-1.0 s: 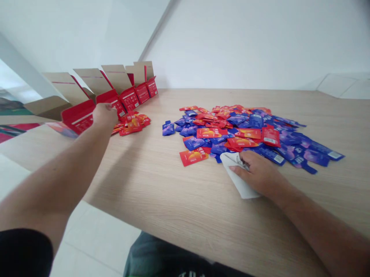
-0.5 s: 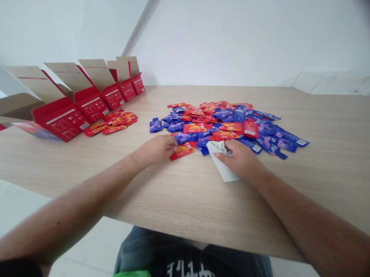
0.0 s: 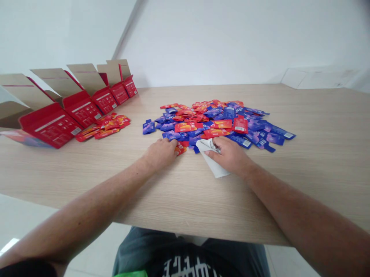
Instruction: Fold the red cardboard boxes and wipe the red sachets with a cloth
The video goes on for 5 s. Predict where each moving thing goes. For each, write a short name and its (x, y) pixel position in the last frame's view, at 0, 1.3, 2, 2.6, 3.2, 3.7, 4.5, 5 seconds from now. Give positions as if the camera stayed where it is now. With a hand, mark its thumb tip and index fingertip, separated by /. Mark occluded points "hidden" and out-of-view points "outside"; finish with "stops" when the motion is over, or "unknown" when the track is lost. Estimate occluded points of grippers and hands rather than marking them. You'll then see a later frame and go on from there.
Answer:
white cloth: (211, 157) (206, 165) (196, 167) (197, 164) (200, 161) stops
red sachet: (180, 148) (194, 160) stops
left hand: (177, 151)/(175, 145) (195, 151)/(189, 157) stops
right hand: (207, 151)/(214, 151) (205, 164)/(207, 161) (206, 167)/(201, 165) (206, 165)/(202, 164) (206, 163)/(203, 160) stops

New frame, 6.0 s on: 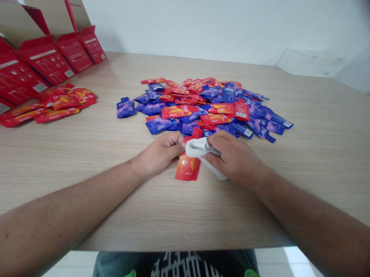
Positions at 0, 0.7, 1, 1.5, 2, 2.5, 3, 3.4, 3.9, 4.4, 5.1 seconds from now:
white cloth: (201, 151) (209, 145) (212, 144) (205, 151) (202, 157) (205, 150) (205, 150) (197, 157) (190, 171) (198, 156) (201, 155)
red sachet: (189, 159) (190, 158) (190, 164) (189, 166) (188, 169) (189, 167) (190, 158) (189, 152) (189, 148) (187, 150) (190, 163)
left hand: (193, 147)/(183, 151) (191, 148)/(181, 152) (193, 153)/(183, 157) (193, 155)/(184, 158) (194, 157)/(185, 158) (194, 155)/(185, 158) (192, 148)/(182, 151) (192, 142)/(180, 146) (190, 141)/(179, 143) (189, 139)/(178, 143) (195, 151)/(185, 154)
right hand: (204, 154)/(203, 150) (206, 146)/(212, 145) (206, 144)/(215, 145) (205, 149)/(211, 149) (203, 152)/(209, 151) (204, 150)/(209, 149) (202, 153)/(209, 152) (200, 159)/(198, 152) (199, 169)/(197, 166) (200, 161)/(200, 157) (204, 151)/(210, 151)

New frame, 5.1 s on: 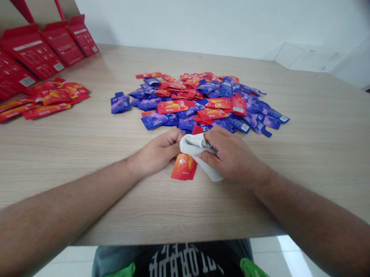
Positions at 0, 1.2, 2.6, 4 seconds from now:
white cloth: (198, 150) (204, 156) (183, 167) (195, 150)
red sachet: (187, 158) (189, 142) (189, 140) (187, 146)
left hand: (191, 145)/(181, 149) (189, 148)/(189, 145) (186, 140)/(178, 142) (186, 140)/(176, 140)
right hand: (200, 146)/(207, 145) (197, 150)/(192, 142) (197, 164)/(190, 160) (200, 153)/(197, 148)

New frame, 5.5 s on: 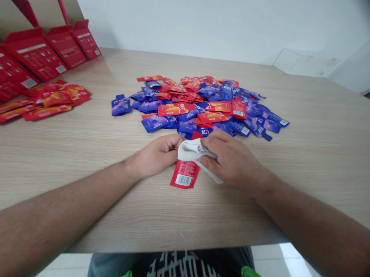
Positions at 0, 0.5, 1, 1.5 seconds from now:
white cloth: (194, 152) (202, 145) (204, 141) (194, 158)

